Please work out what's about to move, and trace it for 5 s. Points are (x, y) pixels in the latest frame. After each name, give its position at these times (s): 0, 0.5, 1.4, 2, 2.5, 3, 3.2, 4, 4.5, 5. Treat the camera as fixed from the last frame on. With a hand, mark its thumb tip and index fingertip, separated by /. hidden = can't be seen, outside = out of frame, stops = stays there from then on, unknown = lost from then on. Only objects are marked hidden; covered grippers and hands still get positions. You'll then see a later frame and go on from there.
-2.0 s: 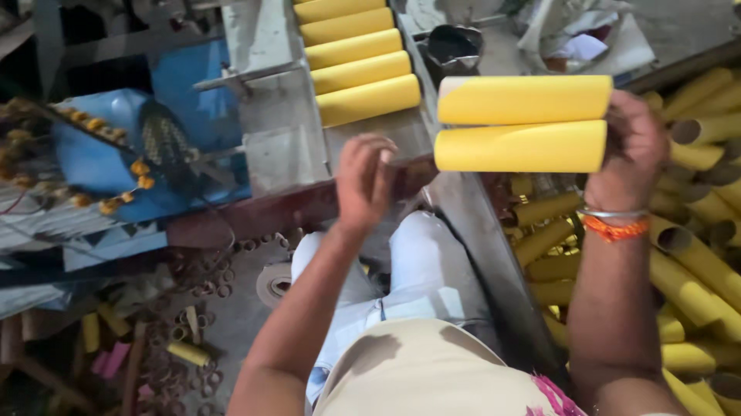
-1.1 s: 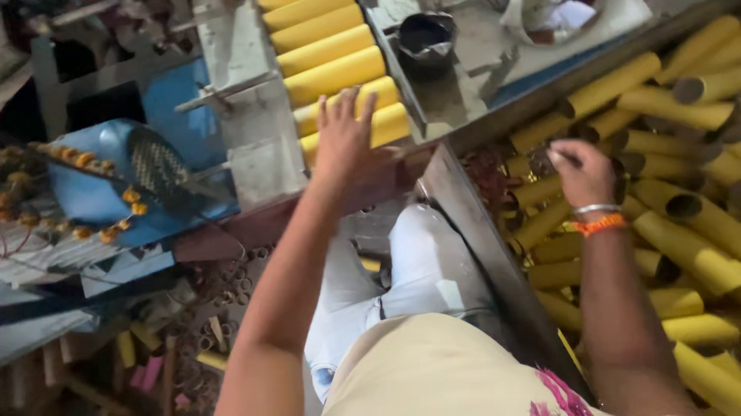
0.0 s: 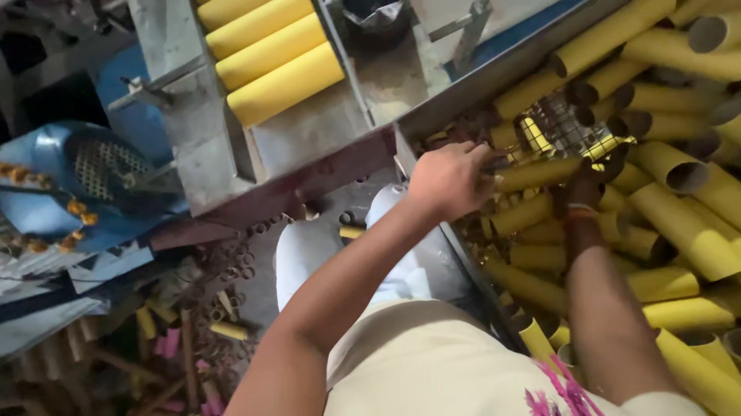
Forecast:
pair of yellow cardboard tubes: (533, 191) (593, 112) (265, 96) (243, 42) stops
pair of yellow cardboard tubes: hidden hidden hidden hidden hidden hidden hidden (436, 70) (272, 93) (219, 42)
left hand: (497, 182)/(489, 153) (482, 198)/(480, 168) (321, 116)/(279, 43) (481, 167)/(489, 102) (480, 176)/(473, 139) (477, 167)/(477, 138) (481, 166)/(474, 140) (420, 151)/(356, 38) (325, 127)/(275, 51) (451, 160)/(440, 85)
right hand: (552, 173)/(577, 154) (681, 96)/(697, 67) (316, 51)/(311, 42) (513, 233)/(512, 218) (540, 181)/(539, 159) (593, 177)/(597, 179) (612, 183)/(613, 182) (575, 10)/outside (328, 50)/(335, 44) (590, 208)/(604, 200)

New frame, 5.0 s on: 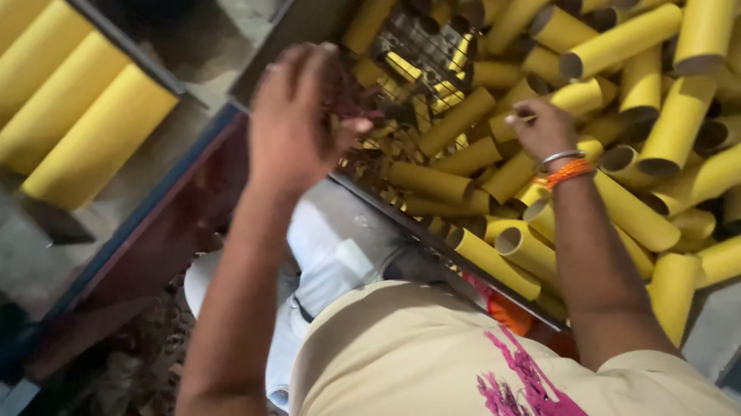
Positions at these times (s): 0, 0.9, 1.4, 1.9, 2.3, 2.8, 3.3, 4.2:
pair of yellow cardboard tubes: hidden hidden (444, 78) (125, 96) (128, 141) (49, 88) stops
pair of yellow cardboard tubes: hidden hidden hidden hidden hidden hidden (475, 126) (295, 45)
left hand: (365, 125)/(320, 52) (386, 131)/(370, 98) (399, 169)/(377, 129) (250, 143)/(121, 76) (224, 149)/(120, 80) (375, 134)/(344, 69) (380, 132)/(359, 92) (258, 174)/(189, 137)
right hand: (509, 119)/(517, 107) (457, 120)/(464, 83) (500, 52)/(517, 7) outside (218, 69)/(211, 47) (473, 173)/(472, 163) (518, 134)/(512, 123) (349, 4)/outside

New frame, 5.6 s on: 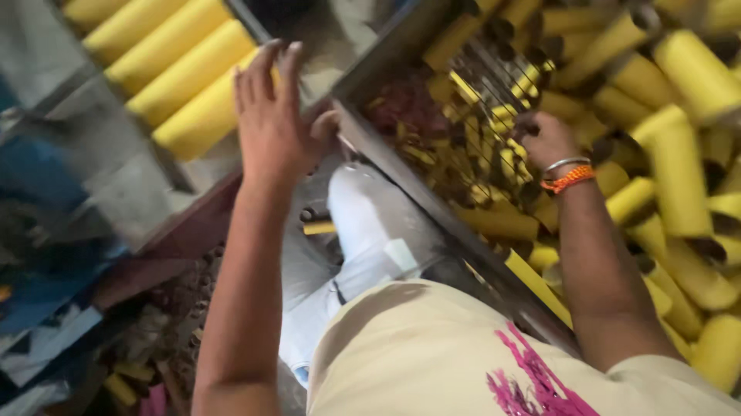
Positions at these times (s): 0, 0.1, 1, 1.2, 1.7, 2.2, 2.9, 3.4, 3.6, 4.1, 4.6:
pair of yellow cardboard tubes: hidden hidden hidden hidden (498, 138) (250, 71) (182, 79) stops
left hand: (334, 117)/(292, 44) (406, 128)/(389, 51) (449, 138)/(439, 103) (447, 136)/(437, 103) (422, 181)/(421, 151) (253, 134)/(151, 77) (307, 110)/(252, 44) (427, 139)/(422, 100) (434, 143)/(425, 113) (428, 143)/(419, 114) (383, 171)/(381, 158)
right hand: (514, 132)/(513, 121) (523, 162)/(528, 147) (506, 229)/(509, 219) (488, 246)/(480, 241) (553, 116)/(537, 101) (338, 23)/outside (524, 118)/(520, 108) (470, 163)/(474, 147) (455, 166)/(455, 159) (475, 152)/(468, 148) outside

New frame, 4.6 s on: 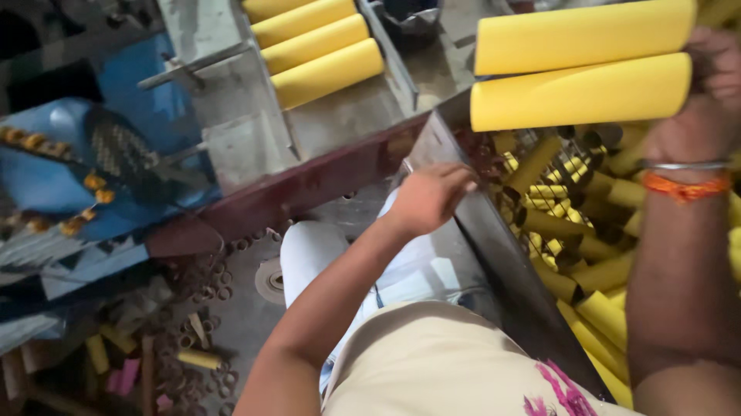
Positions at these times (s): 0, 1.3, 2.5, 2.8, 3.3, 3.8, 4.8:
pair of yellow cardboard tubes: (581, 65) (301, 40) stops
pair of yellow cardboard tubes: hidden hidden (530, 163) (600, 112) (405, 84) (334, 102) (301, 57)
left hand: (471, 189)/(470, 178) (471, 137)/(470, 80) (513, 174)/(511, 153) (498, 170)/(495, 131) (403, 136)/(340, 62) (366, 146)/(334, 64) (496, 169)/(492, 140)
right hand: (663, 61)/(678, 45) (565, 197)/(568, 190) (562, 157)/(552, 149) (688, 112)/(673, 109) (462, 67)/(449, 52) (461, 70)/(448, 51) (587, 199)/(598, 182)

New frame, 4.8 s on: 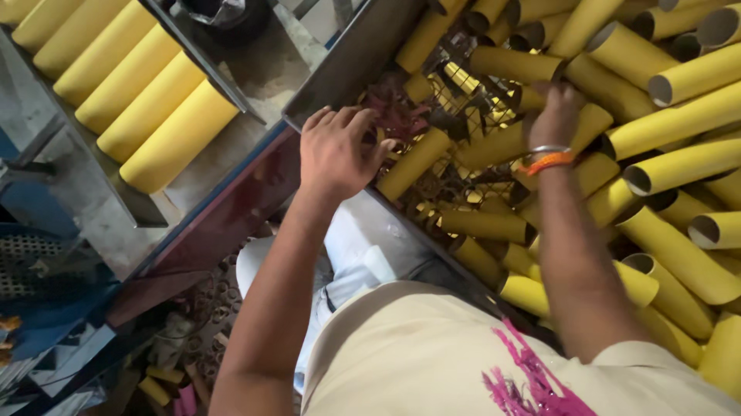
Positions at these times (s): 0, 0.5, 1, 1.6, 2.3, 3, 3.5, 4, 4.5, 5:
pair of yellow cardboard tubes: hidden (436, 155) (379, 63) (164, 139) (101, 121) stops
pair of yellow cardboard tubes: hidden hidden hidden hidden hidden (493, 132) (444, 151) (349, 59) (165, 119) (171, 140)
left hand: (390, 143)/(373, 113) (387, 154)/(376, 131) (275, 188)/(248, 158) (252, 145)/(138, 78) (347, 149)/(302, 85) (394, 164)/(378, 125) (395, 167)/(389, 134) (348, 199)/(348, 178) (245, 150)/(117, 80) (237, 152)/(154, 100)
right hand: (530, 107)/(536, 84) (458, 125)/(450, 105) (469, 2)/outside (188, 67)/(167, 42) (477, 145)/(488, 133) (533, 113)/(532, 119) (493, 134)/(477, 125) (422, 15)/outside (224, 60)/(185, 47) (378, 73)/(367, 52)

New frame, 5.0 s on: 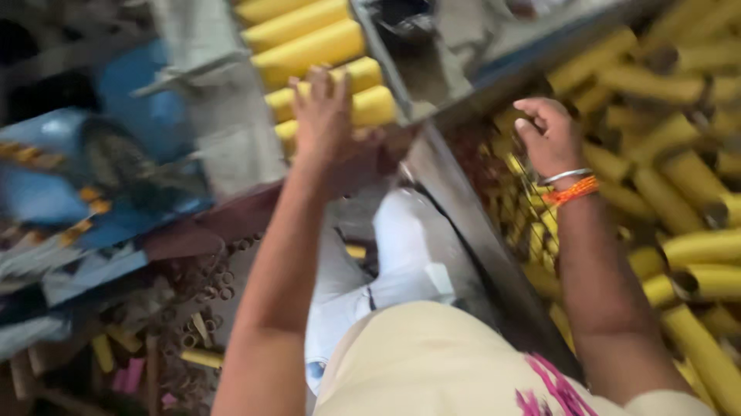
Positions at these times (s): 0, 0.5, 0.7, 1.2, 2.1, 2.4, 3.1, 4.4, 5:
pair of yellow cardboard tubes: (333, 104) (308, 44) stops
yellow cardboard tube: hidden hidden hidden hidden (535, 175) (351, 116) (313, 60) stops
yellow cardboard tube: hidden hidden hidden hidden (611, 150) (546, 135) (343, 124) (318, 78) (318, 78)
pair of yellow cardboard tubes: hidden hidden hidden hidden hidden hidden hidden (506, 236) (562, 82)
left hand: (380, 136)/(343, 69) (520, 187)/(523, 148) (512, 187)/(520, 149) (513, 189)/(512, 161) (509, 200)/(529, 130) (367, 131)/(368, 86) (379, 142)/(368, 92) (509, 183)/(506, 167) (467, 165)/(453, 141)
right hand: (520, 122)/(520, 104) (542, 245)/(534, 232) (534, 270)/(539, 251) (489, 289)/(477, 241) (612, 168)/(658, 99) (602, 114)/(618, 56) (495, 127)/(502, 106) (524, 202)/(526, 191) (644, 71)/(674, 42)

